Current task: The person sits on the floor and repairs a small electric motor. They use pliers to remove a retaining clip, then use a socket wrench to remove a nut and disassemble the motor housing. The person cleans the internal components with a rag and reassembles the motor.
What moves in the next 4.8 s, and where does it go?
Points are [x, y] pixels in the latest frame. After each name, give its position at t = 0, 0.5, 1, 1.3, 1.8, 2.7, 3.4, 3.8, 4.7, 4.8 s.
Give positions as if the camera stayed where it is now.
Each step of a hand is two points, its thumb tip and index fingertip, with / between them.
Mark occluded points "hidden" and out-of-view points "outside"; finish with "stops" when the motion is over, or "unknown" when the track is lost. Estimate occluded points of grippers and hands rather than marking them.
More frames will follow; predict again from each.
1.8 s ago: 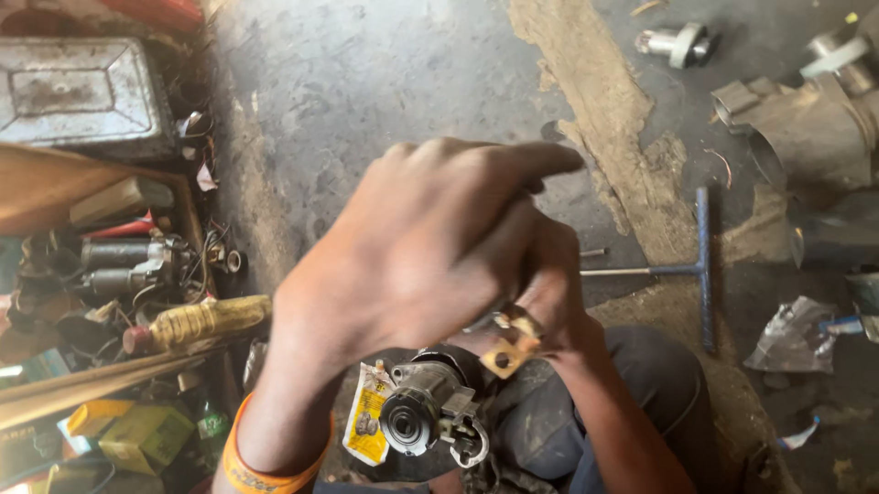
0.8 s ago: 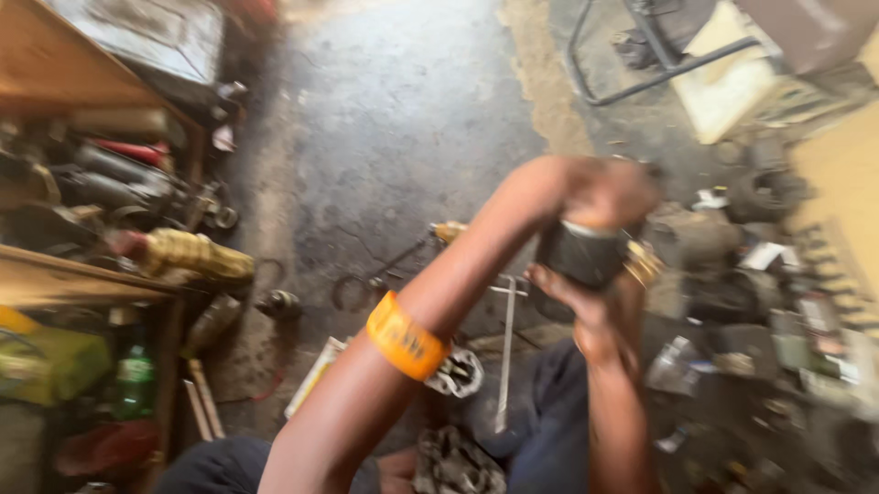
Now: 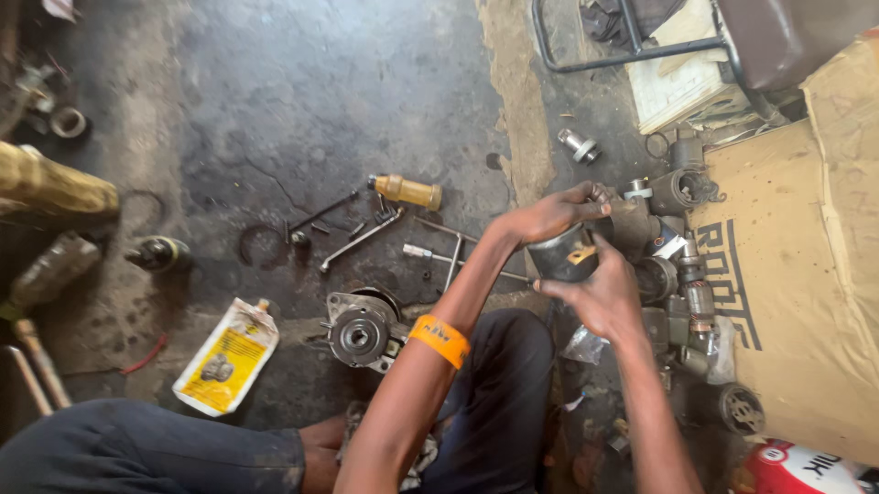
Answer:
black cylindrical motor housing: [564, 251] [595, 275] [577, 250] [555, 220] [536, 192] [558, 177] [539, 184] [530, 187] [520, 185] [514, 181]
left hand: [611, 210]/[603, 186] [630, 201]/[609, 210] [544, 230]/[555, 231] [521, 215]/[534, 216] [613, 310]/[609, 286] [570, 335]/[569, 321] [548, 327]/[553, 320] [539, 322]/[541, 317] [527, 326]/[533, 314] [532, 327]/[529, 306]
right hand: [540, 288]/[567, 245] [569, 310]/[606, 244] [578, 276]/[584, 225] [562, 237]/[550, 196] [550, 218]/[553, 184] [551, 186]/[581, 141] [531, 194]/[559, 153] [516, 203]/[556, 158] [491, 194]/[521, 168] [488, 193]/[519, 165]

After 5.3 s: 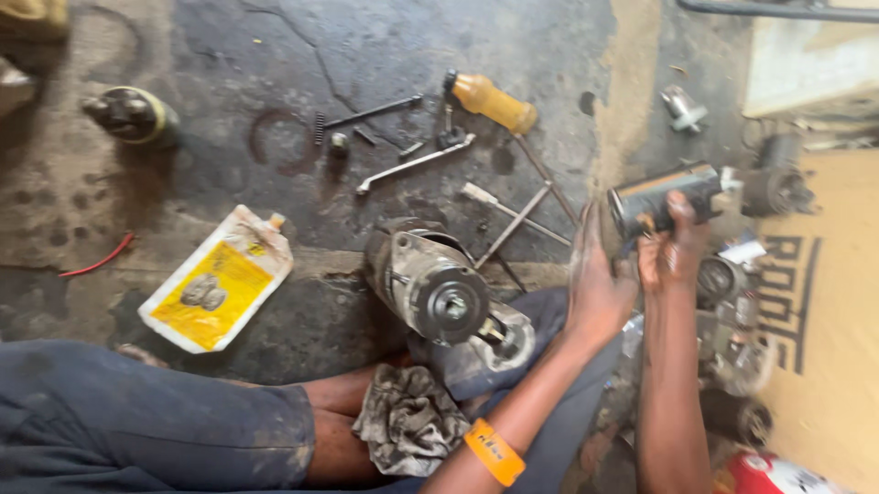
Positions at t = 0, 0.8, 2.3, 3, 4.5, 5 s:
black cylindrical motor housing: [665, 202] outside outside [572, 143] [584, 119] [584, 119]
left hand: [624, 263]/[589, 198] outside/[703, 450] outside [553, 139]/[576, 121] [445, 139]/outside [158, 401]/[70, 350]
right hand: [673, 193]/[679, 182] outside/[588, 341] [666, 433]/[618, 358] [598, 112]/[564, 106] [634, 182]/[625, 177] [554, 335]/[613, 309]

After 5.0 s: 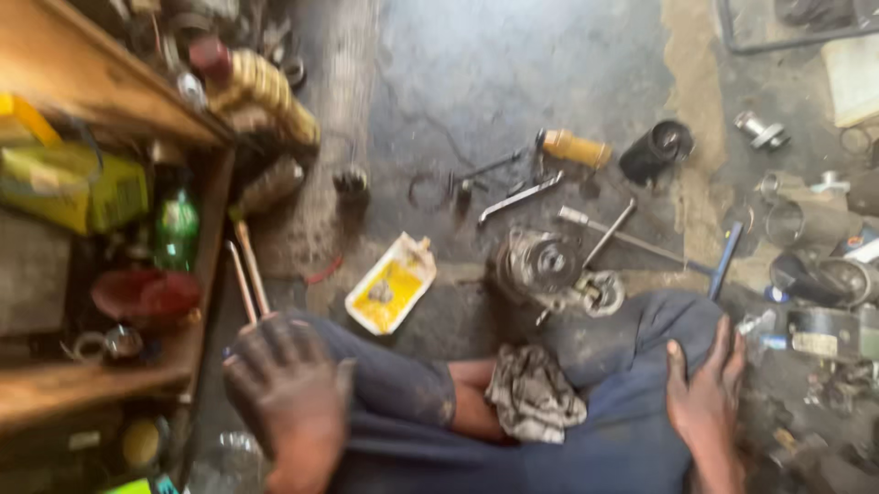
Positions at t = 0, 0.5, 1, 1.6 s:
black cylindrical motor housing: [655, 151] [655, 151] [673, 145] [671, 280]
left hand: [360, 368]/[316, 329] [582, 375]/[551, 342] [673, 154]/[648, 130] [670, 254]/[658, 244]
right hand: [665, 341]/[724, 315] [647, 189]/[694, 143] [636, 150]/[648, 139] [696, 328]/[717, 239]

